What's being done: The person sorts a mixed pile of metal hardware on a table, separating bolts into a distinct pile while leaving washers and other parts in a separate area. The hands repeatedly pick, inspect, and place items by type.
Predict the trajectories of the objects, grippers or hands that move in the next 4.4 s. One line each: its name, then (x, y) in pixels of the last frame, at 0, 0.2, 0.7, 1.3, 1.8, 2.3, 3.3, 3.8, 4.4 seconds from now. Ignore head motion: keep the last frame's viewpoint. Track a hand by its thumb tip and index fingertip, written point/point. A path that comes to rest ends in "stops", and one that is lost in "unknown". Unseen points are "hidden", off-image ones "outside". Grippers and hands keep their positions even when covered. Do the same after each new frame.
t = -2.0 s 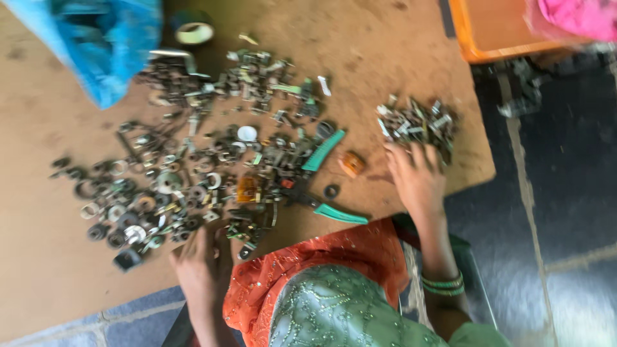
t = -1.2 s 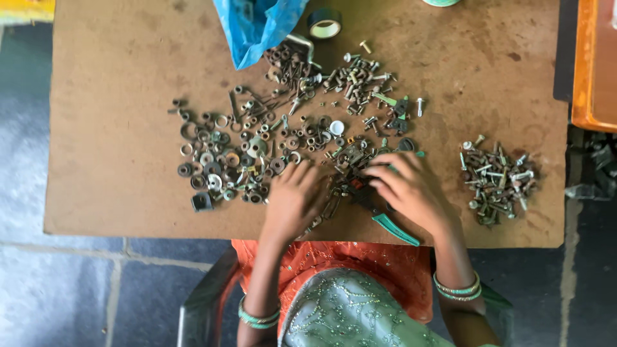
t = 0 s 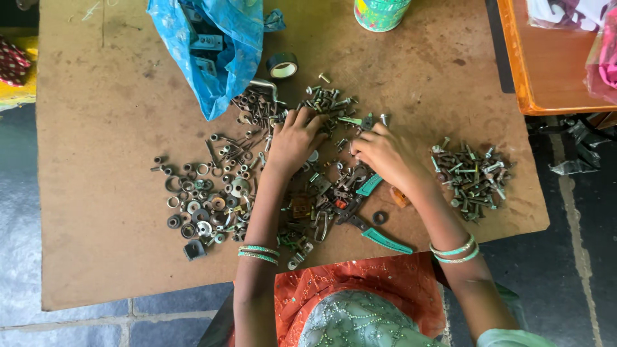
handful of silver bolts: hidden hidden (387, 142) hidden hidden hidden hidden (313, 116) (343, 93)
left hand: (324, 137)/(324, 116) (320, 134)/(322, 119) (308, 126)/(309, 119) (303, 130)/(314, 120) (291, 130)/(304, 119) (289, 113)/(286, 104) (262, 107)/(268, 94) (287, 123)/(282, 118) (253, 110)/(261, 109)
right hand: (357, 159)/(358, 155) (351, 168)/(348, 161) (390, 145)/(379, 139) (399, 123)/(372, 109) outside (334, 271)/(326, 273) (322, 139)/(315, 122) (315, 117)/(320, 105) (364, 59)/(348, 82)

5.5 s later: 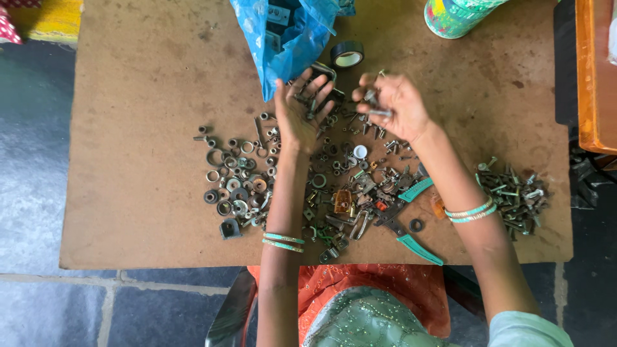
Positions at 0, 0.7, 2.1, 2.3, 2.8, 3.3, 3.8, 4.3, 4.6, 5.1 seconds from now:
handful of silver bolts: (376, 104) (437, 180) hidden hidden hidden hidden hidden hidden hidden hidden
handful of dark bolts: (308, 104) (359, 129) (422, 189) hidden hidden hidden hidden hidden hidden hidden
left hand: (278, 82)/(311, 73) (354, 105)/(366, 109) (430, 169)/(438, 170) (440, 179)/(443, 173) (439, 200)/(457, 195) (420, 192)/(441, 183) (405, 191)/(408, 183) (410, 191)/(412, 182) (413, 191)/(412, 183) (418, 194)/(419, 186)
right hand: (386, 78)/(369, 84) (454, 145)/(455, 159) (501, 213)/(491, 212) (507, 224)/(497, 221) (426, 255)/(436, 240) (477, 233)/(479, 228) (494, 244)/(493, 236) (460, 232)/(466, 225) (464, 235)/(470, 222) (462, 248)/(470, 238)

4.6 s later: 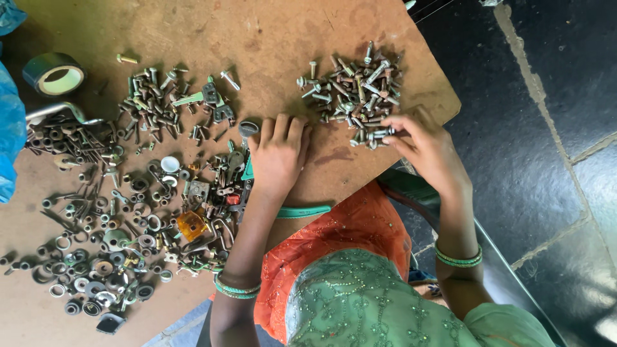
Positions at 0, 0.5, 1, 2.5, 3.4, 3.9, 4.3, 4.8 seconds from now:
few small silver screws: (382, 134) (392, 141) (387, 129) (403, 123) (353, 116) (274, 111) hidden hidden
left hand: (307, 128)/(300, 122) (314, 130)/(309, 120) (316, 132)/(310, 122) (281, 177)/(283, 164) (278, 177)/(267, 165) (266, 172)/(256, 158) (258, 177)/(245, 170) (288, 157)/(283, 136)
right hand: (387, 140)/(385, 121) (394, 150)/(397, 135) (395, 133)/(388, 116) (384, 126)/(391, 114) (333, 124)/(326, 113) (273, 116)/(276, 118) (295, 66)/(262, 69) (368, 98)/(359, 79)

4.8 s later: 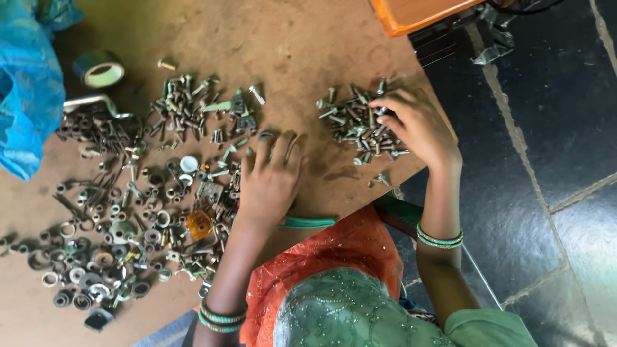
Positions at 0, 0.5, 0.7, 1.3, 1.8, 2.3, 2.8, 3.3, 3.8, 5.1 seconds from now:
long silver bolt: (383, 111) (412, 102) (404, 108) (379, 123) hidden hidden hidden hidden hidden hidden
short silver screw: hidden hidden hidden (338, 129) (262, 153) hidden hidden hidden hidden hidden
slim silver bolt: hidden hidden hidden hidden (338, 117) (343, 112) (323, 135) hidden hidden hidden
left hand: (300, 162)/(298, 142) (314, 127)/(321, 116) (319, 124)/(318, 117) (329, 132)/(336, 126) (258, 164)/(255, 156) (221, 176)/(212, 163) (244, 174)/(228, 173) (235, 171)/(232, 167) (244, 146)/(236, 135) (282, 252)/(275, 230)
right hand: (378, 116)/(371, 99) (424, 88)/(425, 73) (418, 92)/(418, 75) (379, 105)/(382, 80) (389, 95)/(391, 86) (350, 118)/(351, 107) (327, 137)/(328, 119) (355, 137)/(358, 122) (279, 143)/(272, 132) (363, 226)/(354, 214)

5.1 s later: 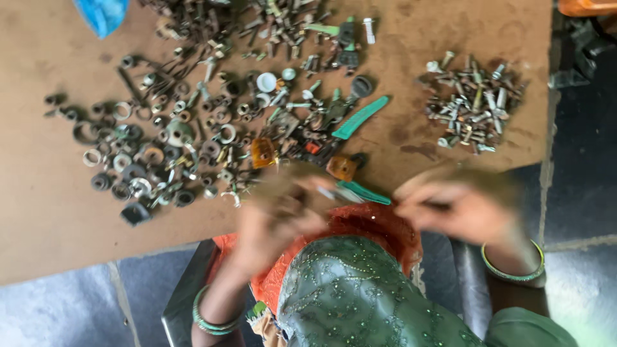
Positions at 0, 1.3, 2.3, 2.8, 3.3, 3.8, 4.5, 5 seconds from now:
left hand: (326, 217)/(327, 193) (332, 124)/(332, 104) (368, 159)/(389, 145) (345, 165)/(369, 152) (374, 177)/(396, 149) (368, 159)/(390, 138) (244, 131)/(248, 109) (231, 129)/(224, 101)
right hand: (409, 219)/(407, 204) (432, 165)/(450, 158) (424, 199)/(433, 180) (426, 169)/(431, 156) (418, 165)/(420, 145) (402, 142)/(410, 129) (452, 145)/(464, 127) (453, 152)/(465, 141)

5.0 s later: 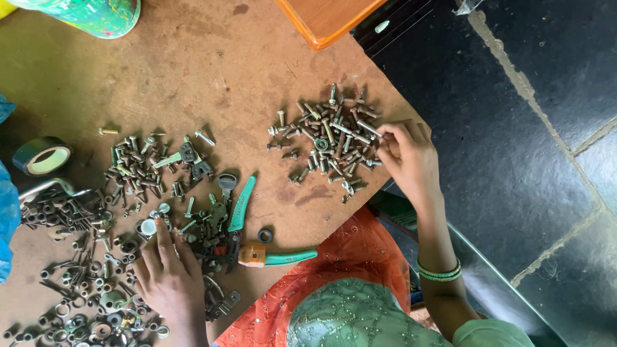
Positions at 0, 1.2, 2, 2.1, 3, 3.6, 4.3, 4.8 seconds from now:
small silver bolt: hidden hidden hidden (348, 149) (205, 205) (183, 206) stops
left hand: (177, 234)/(157, 218) (191, 234)/(179, 220) (194, 232)/(180, 217) (194, 231)/(181, 216) (186, 265)/(174, 257) (287, 346)/(281, 336) outside (220, 291)/(184, 292)
right hand: (382, 142)/(384, 129) (371, 152)/(362, 144) (354, 142)/(361, 132) (354, 149)/(363, 139) (228, 190)/(221, 184) (239, 165)/(224, 166) (200, 129)/(189, 125) (157, 109)/(152, 103)

